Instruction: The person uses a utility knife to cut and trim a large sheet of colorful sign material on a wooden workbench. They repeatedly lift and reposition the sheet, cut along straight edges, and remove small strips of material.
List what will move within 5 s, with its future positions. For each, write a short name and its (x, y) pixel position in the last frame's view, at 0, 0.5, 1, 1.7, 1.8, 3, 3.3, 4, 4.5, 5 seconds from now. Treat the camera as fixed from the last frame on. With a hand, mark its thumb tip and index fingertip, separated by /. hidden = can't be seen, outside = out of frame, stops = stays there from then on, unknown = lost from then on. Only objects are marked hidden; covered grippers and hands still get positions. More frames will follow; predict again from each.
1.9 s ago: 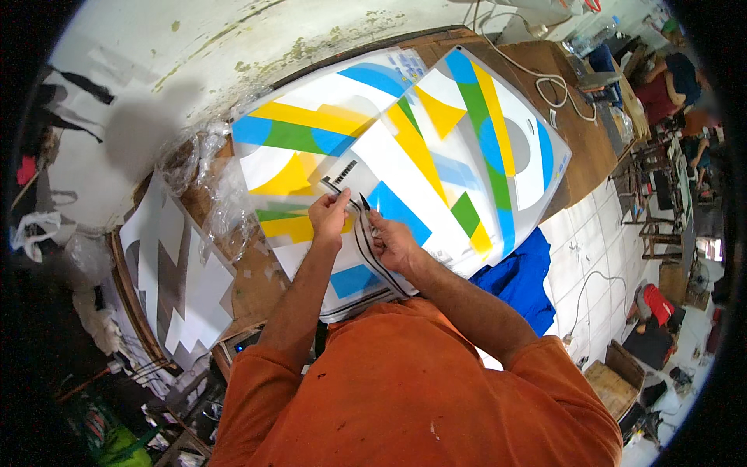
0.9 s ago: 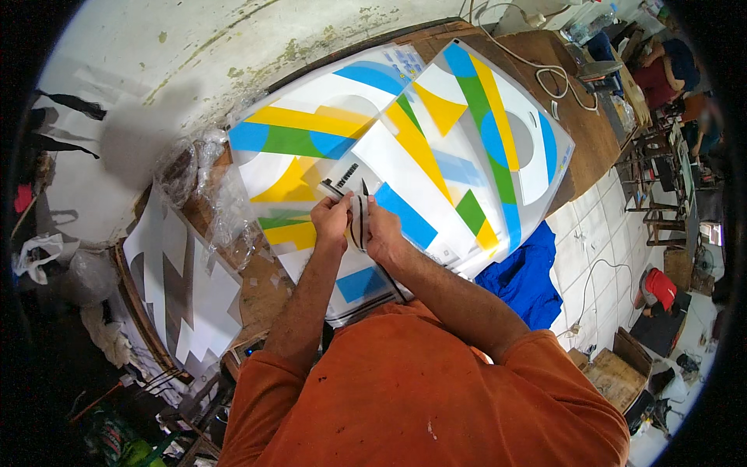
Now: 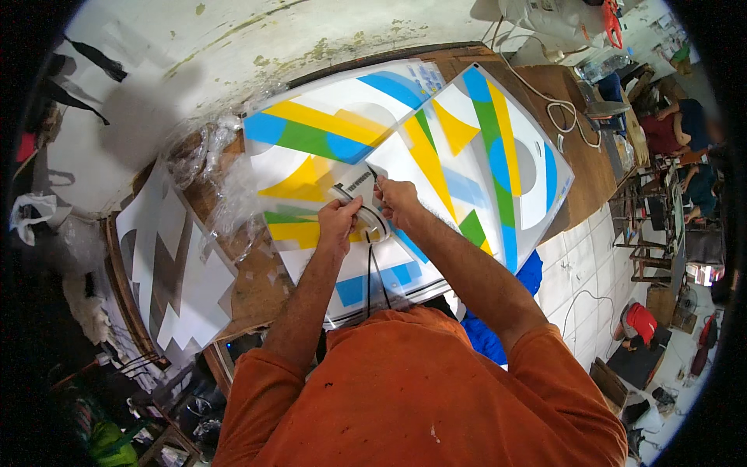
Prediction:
thread snips with black blades: (376, 179) (382, 132) (489, 160) (639, 220) (636, 233) (632, 297) (634, 301) (628, 308) (618, 317) (575, 335)
long translucent film strip with black stripe: (369, 219) (354, 223) (426, 176) (615, 256) (615, 256) (603, 309) (610, 308) (597, 320) (595, 325) (580, 298)
left hand: (360, 197)/(354, 203) (340, 202)/(336, 208) (392, 215)/(409, 191) (579, 312)/(581, 291) (580, 313)/(583, 291) (580, 334)/(582, 322) (580, 343)/(585, 329) (569, 349)/(568, 337) (569, 356)/(571, 345) (560, 326)/(560, 322)
right hand: (378, 176)/(374, 189) (382, 137)/(377, 153) (435, 197)/(468, 180) (623, 222)/(620, 228) (620, 235)/(619, 240) (609, 313)/(616, 307) (612, 312)/(617, 309) (606, 326)/(610, 317) (601, 325)/(604, 321) (590, 327)/(562, 327)

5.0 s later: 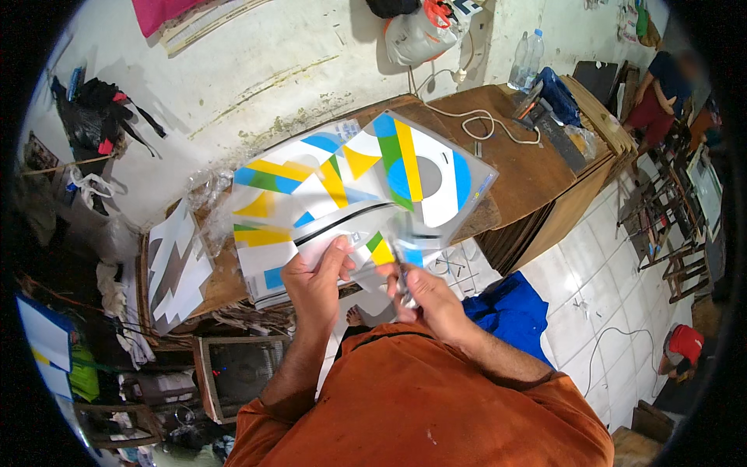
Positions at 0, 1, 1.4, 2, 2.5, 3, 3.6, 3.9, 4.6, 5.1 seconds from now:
thread snips with black blades: (403, 278) (370, 266) (372, 265) (386, 274) (386, 281) (380, 285) (382, 276) (380, 278) (376, 267) (377, 268)
long translucent film strip with black stripe: (368, 219) (364, 214) (374, 209) (370, 240) (369, 256) (363, 258) (368, 248) (364, 250) (365, 242) (367, 243)
left hand: (341, 243)/(346, 243) (333, 247)/(338, 250) (337, 247)/(344, 253) (338, 252)/(337, 259) (344, 265)/(341, 266) (342, 268)/(340, 266) (344, 261)/(350, 264) (350, 270)/(355, 274) (361, 272)/(364, 275) (355, 267)/(360, 267)
right hand: (416, 264)/(383, 268) (385, 260)/(350, 266) (383, 261)/(355, 264) (395, 269)/(373, 281) (394, 276)/(375, 289) (385, 282)/(371, 295) (391, 275)/(373, 288) (388, 276)/(370, 288) (386, 269)/(386, 300) (389, 275)/(376, 291)

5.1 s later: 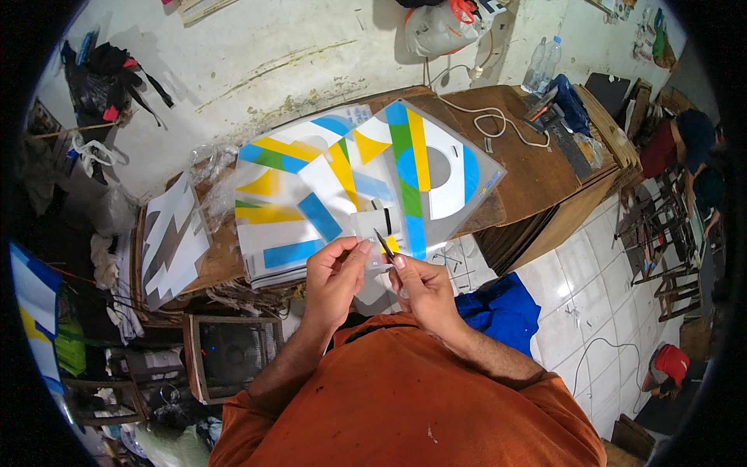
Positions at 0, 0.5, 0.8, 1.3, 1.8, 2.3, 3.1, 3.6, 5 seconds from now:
thread snips with black blades: (388, 251) (410, 266) (423, 271) (433, 275) (448, 306) (444, 320) (439, 245) (391, 210) (223, 233)
long translucent film strip with black stripe: (379, 225) (385, 234) (399, 231) (422, 231) (430, 244) (436, 261) hidden hidden hidden
small translucent film piece with square marks: hidden (383, 268) (397, 273) (411, 277) (426, 307) (425, 319) (397, 261) (354, 251) (213, 229)
left hand: (365, 248)/(370, 250) (382, 265)/(383, 266) (396, 270)/(397, 274) (413, 271)/(413, 275) (431, 300)/(431, 303) (428, 315)/(427, 317) (389, 258)/(391, 257) (338, 254)/(341, 252) (209, 232)/(213, 233)
right hand: (399, 259)/(384, 275) (420, 266)/(402, 275) (433, 270)/(418, 283) (446, 275)/(429, 286) (456, 304)/(443, 315) (451, 318)/(440, 330) (408, 267)/(426, 261) (377, 230)/(379, 228) (223, 230)/(227, 244)

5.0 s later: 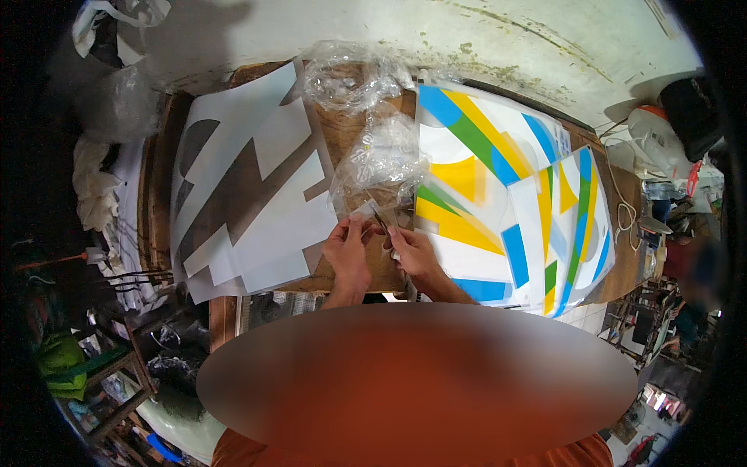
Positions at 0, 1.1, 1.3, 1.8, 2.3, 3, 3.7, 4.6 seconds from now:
thread snips with black blades: (384, 229) (364, 100) (354, 92) (350, 91) (372, 73) (351, 96) (353, 94) (552, 243)
small translucent film piece with square marks: (363, 214) (337, 81) (336, 82) (334, 84) (346, 89) (338, 88) (343, 90) hidden
left hand: (355, 217)/(360, 219) (327, 86)/(329, 91) (326, 85)/(329, 90) (330, 87)/(333, 91) (340, 91)/(342, 94) (332, 89)/(333, 92) (340, 91)/(341, 92) (309, 71)/(311, 75)
right hand: (392, 229)/(384, 245) (370, 99)/(361, 115) (361, 95)/(351, 106) (356, 92)/(349, 104) (353, 86)/(358, 82) (360, 102)/(348, 113) (362, 95)/(351, 106) (561, 243)/(544, 239)

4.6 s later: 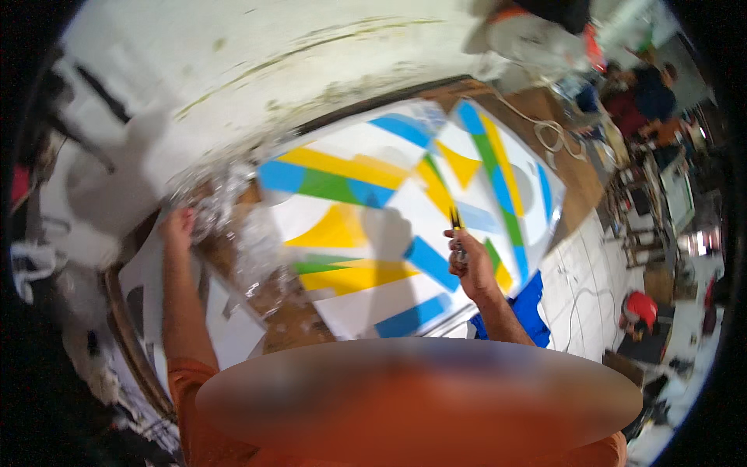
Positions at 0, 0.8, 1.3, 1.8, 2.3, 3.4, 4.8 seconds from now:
thread snips with black blades: (458, 233) (530, 256) (539, 264) (548, 247) (548, 248) (554, 232) (543, 241)
translucent sheet with colorful stripes and ring design: (481, 204) (466, 213) (485, 212) (479, 216) (492, 217) stops
short translucent strip with blue and yellow labels: hidden (563, 206) (580, 216) (574, 215) (575, 206) (575, 200) (575, 200)
left hand: (180, 205)/(183, 208) (441, 310)/(439, 304) (483, 288)/(488, 288) (479, 297)/(475, 299) (541, 270)/(542, 242) (537, 254)/(544, 236) (538, 255)/(543, 237)
right hand: (467, 229)/(449, 234) (526, 262)/(530, 262) (537, 252)/(538, 252) (535, 242)/(539, 245) (535, 244)/(538, 248) (560, 230)/(550, 241) (547, 231)/(540, 235)

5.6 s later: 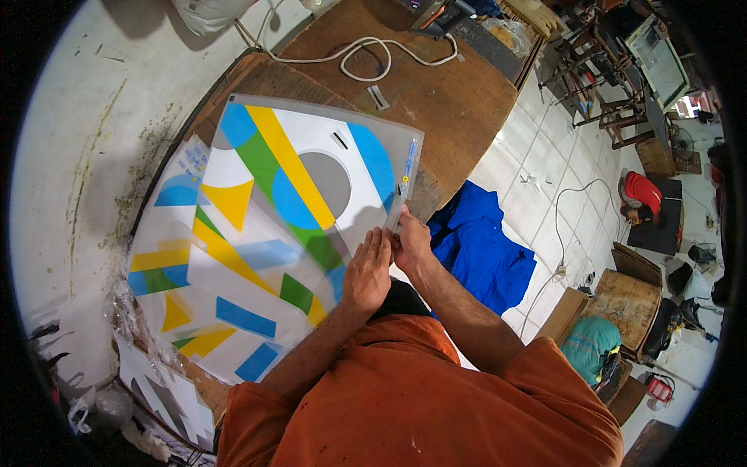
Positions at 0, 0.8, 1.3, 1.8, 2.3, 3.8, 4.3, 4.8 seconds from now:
thread snips with black blades: (399, 205) (399, 198) (404, 173) (411, 131) (444, 149) (442, 144) (366, 300) outside
short translucent strip with blue and yellow labels: (409, 165) (409, 165) (409, 165) (415, 163) (421, 162) (368, 214) (345, 376) outside
left hand: (383, 259)/(384, 231) (379, 257)/(379, 229) (374, 259)/(378, 226) (368, 266)/(368, 229) (370, 258)/(372, 229) (377, 227)/(378, 223) (334, 363)/(346, 340) outside/(278, 449)
right hand: (404, 206)/(391, 211) (403, 194)/(390, 198) (407, 171)/(396, 176) (415, 126)/(404, 132) (443, 146)/(426, 154) (420, 161)/(405, 158) (338, 343)/(328, 324) outside

